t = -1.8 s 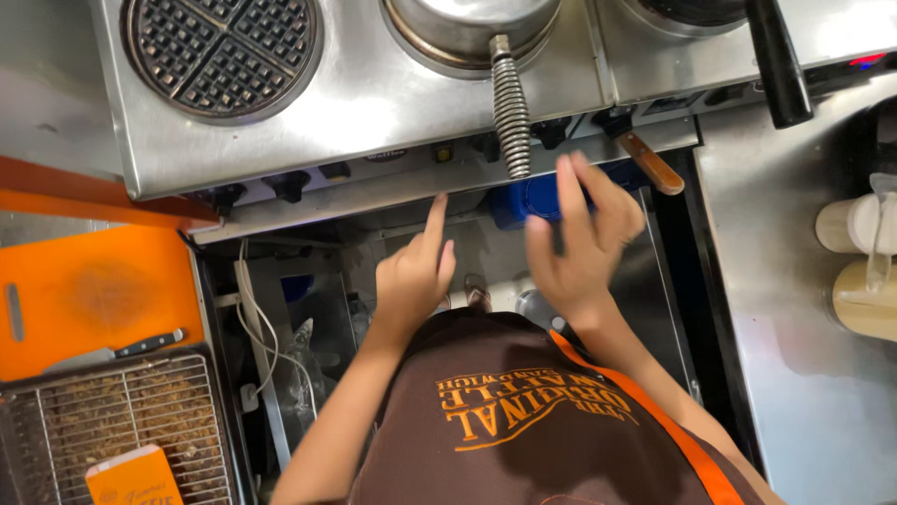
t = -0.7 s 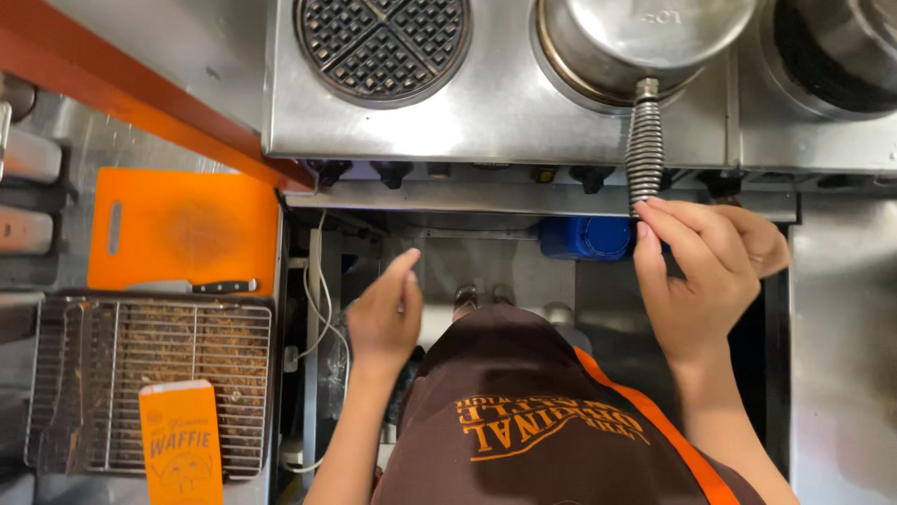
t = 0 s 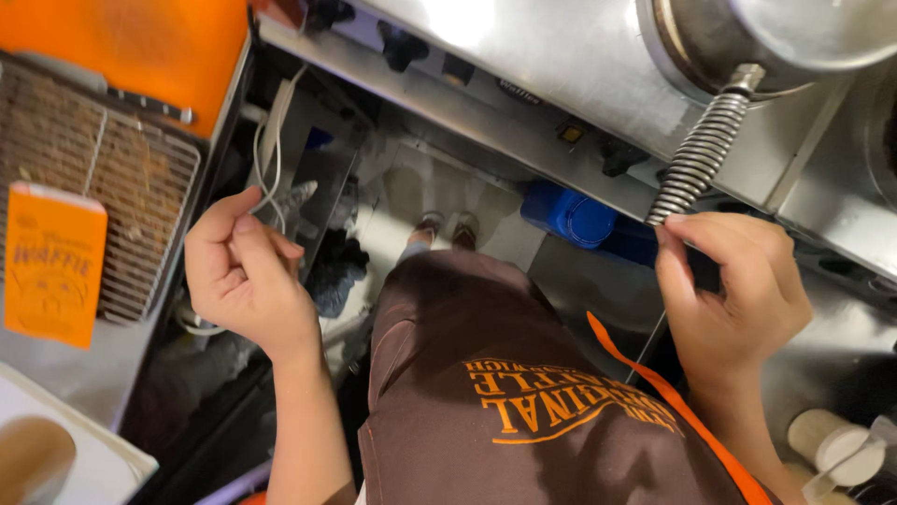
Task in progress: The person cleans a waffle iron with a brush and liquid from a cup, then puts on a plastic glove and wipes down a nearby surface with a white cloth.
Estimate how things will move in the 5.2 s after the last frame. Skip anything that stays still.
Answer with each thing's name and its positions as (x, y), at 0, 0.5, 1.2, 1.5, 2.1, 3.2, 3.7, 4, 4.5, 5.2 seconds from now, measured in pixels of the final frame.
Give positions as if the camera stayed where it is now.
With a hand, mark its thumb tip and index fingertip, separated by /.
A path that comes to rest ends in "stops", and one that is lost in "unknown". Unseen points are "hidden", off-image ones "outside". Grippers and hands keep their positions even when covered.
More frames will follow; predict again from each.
left hand: (246, 217)/(249, 200) (222, 274)/(224, 260) (178, 174)/(174, 159) (241, 128)/(242, 118) (330, 67)/(314, 51) outside outside outside (71, 400)/(27, 431) (42, 356)/outside
right hand: (669, 228)/(683, 232) (679, 225)/(687, 222) (658, 253)/(668, 249) (652, 259)/(660, 254) (661, 279)/(666, 255) (662, 180)/(644, 154) (647, 140)/(618, 125) (665, 136)/(633, 100) (683, 146)/(656, 114) (668, 141)/(647, 113)

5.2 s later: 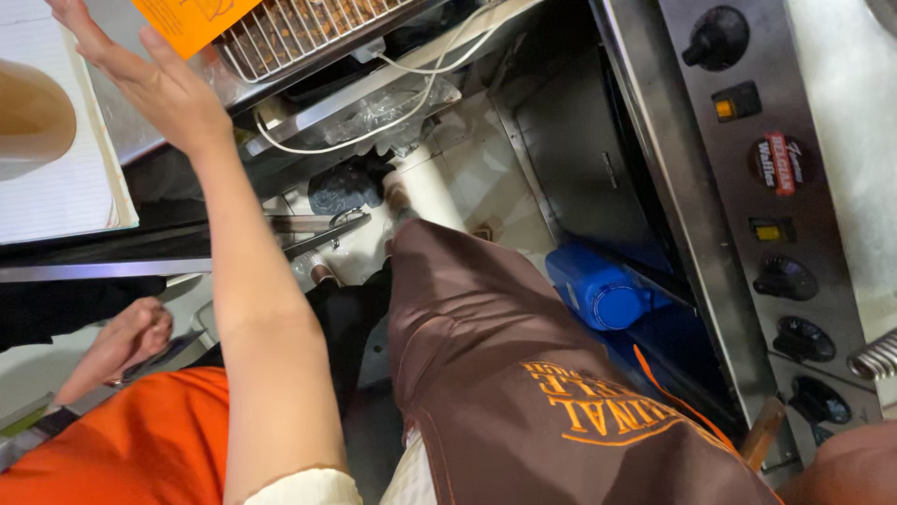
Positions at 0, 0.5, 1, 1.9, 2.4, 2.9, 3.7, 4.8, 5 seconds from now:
left hand: (150, 40)/(81, 15) (141, 63)/(65, 49) (149, 69)/(70, 51) (165, 58)/(102, 38) (451, 79)/(401, 36) (867, 200)/(892, 210) (868, 386)/outside (806, 395)/(826, 395) (822, 418)/(837, 417)
right hand: (881, 405)/(888, 369) (868, 357)/(874, 325) (862, 341)/(872, 315) outside outside outside outside outside outside

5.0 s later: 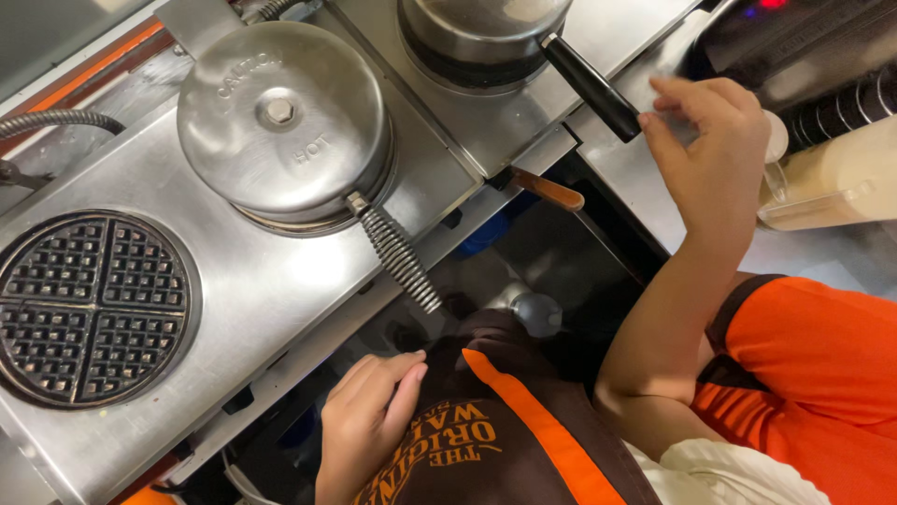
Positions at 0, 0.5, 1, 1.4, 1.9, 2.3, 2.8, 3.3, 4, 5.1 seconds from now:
left hand: (425, 369)/(418, 359) (438, 355)/(432, 347) (442, 354)/(437, 347) (432, 351)/(428, 346) (457, 325)/(456, 319) (519, 272)/(514, 269) (568, 243)/(560, 238) (567, 248)/(556, 247) (529, 288)/(516, 296) (513, 302)/(498, 307)
right hand: (651, 126)/(656, 92) (638, 122)/(638, 101) (626, 111)/(647, 103) (603, 109)/(623, 107) (585, 112)/(615, 101) (599, 100)/(612, 93) (613, 98)/(629, 99) (616, 100)/(625, 89) (613, 97)/(631, 115) (623, 89)/(639, 106)

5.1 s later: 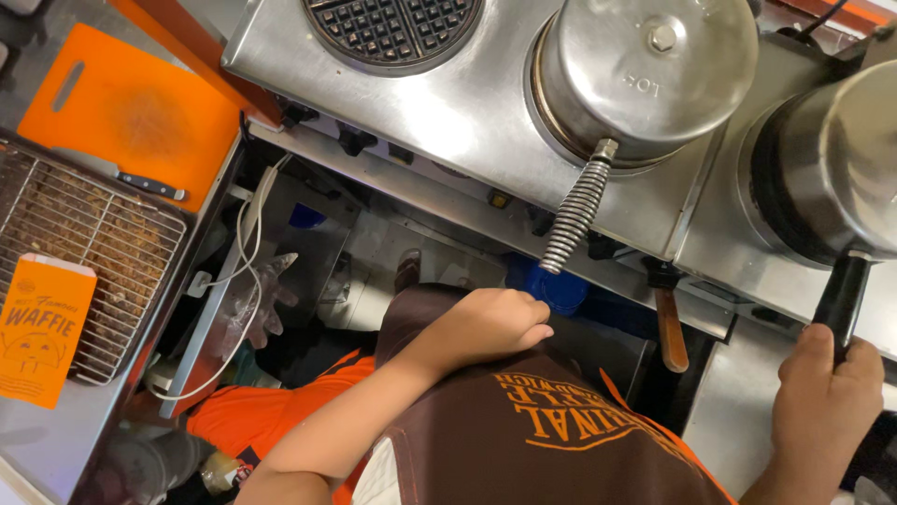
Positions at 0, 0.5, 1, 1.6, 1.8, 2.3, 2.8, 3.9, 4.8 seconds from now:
left hand: (547, 337)/(531, 327) (545, 343)/(523, 333) (545, 346)/(521, 337) (549, 344)/(526, 333) (550, 346)/(526, 333) (554, 352)/(534, 339) (541, 346)/(524, 331) (498, 320)/(480, 325) (457, 354)/(444, 339)
right hand: (819, 333)/(807, 358) (824, 338)/(808, 346) (822, 332)/(804, 345) (816, 332)/(818, 348) (817, 332)/(818, 349) (803, 332)/(814, 344) (801, 330)/(810, 347) (576, 252)/(562, 226) (616, 302)/(628, 298)

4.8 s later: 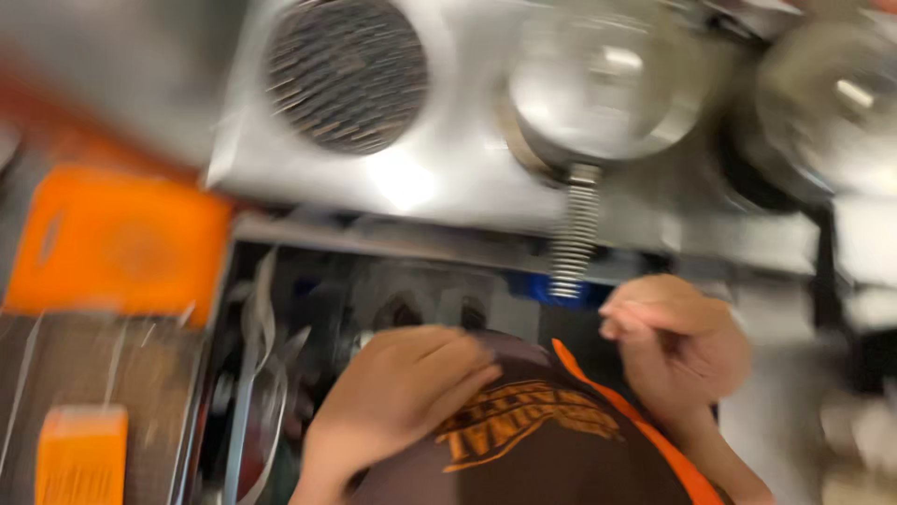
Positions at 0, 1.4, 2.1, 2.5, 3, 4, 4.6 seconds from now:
clear-handled silicone brush: hidden (877, 430) (890, 471) (847, 456) (653, 400) (461, 30) outside
translucent plastic cup: (858, 452) (858, 452) (883, 468) (859, 444) (789, 352) (592, 265) (601, 242)
round white cup lid: (893, 464) (893, 464) outside (884, 446) (827, 343) (526, 55) (524, 58)
left hand: (485, 386)/(469, 373) (812, 459)/(880, 447) (848, 470)/(892, 445) (840, 465)/(878, 429) (610, 399)/(663, 371) (514, 143)/(479, 29) outside
right hand: (625, 306)/(636, 301) (852, 489)/(862, 482) (848, 429)/outside (837, 411)/outside (717, 347)/(890, 310) (531, 313)/(620, 226) (542, 292)/(646, 186)

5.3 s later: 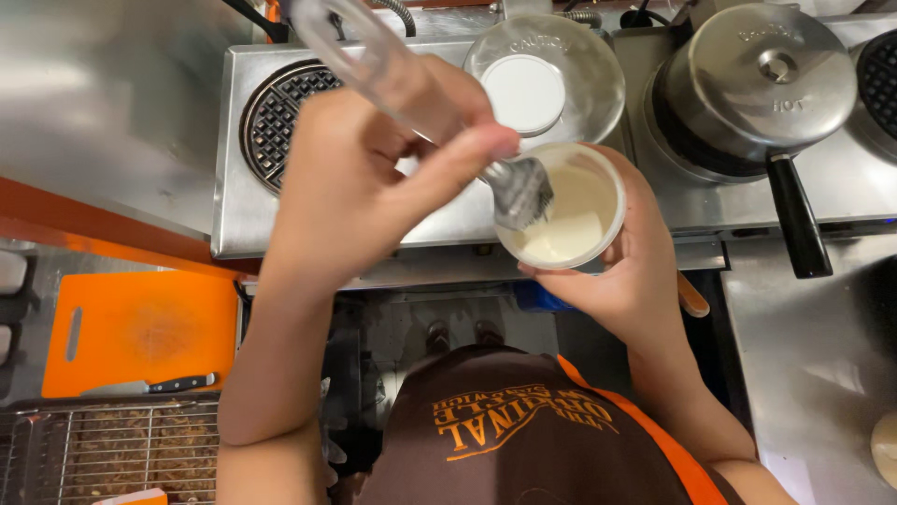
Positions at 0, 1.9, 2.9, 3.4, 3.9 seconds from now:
clear-handled silicone brush: (428, 109) hidden outside (324, 14) outside
translucent plastic cup: (562, 206) (584, 187) (568, 202) (570, 192) (577, 193)
right hand: (525, 273)/(574, 152) (553, 258)/(588, 149) (539, 277)/(577, 150) (540, 274)/(577, 146) (542, 265)/(581, 139)

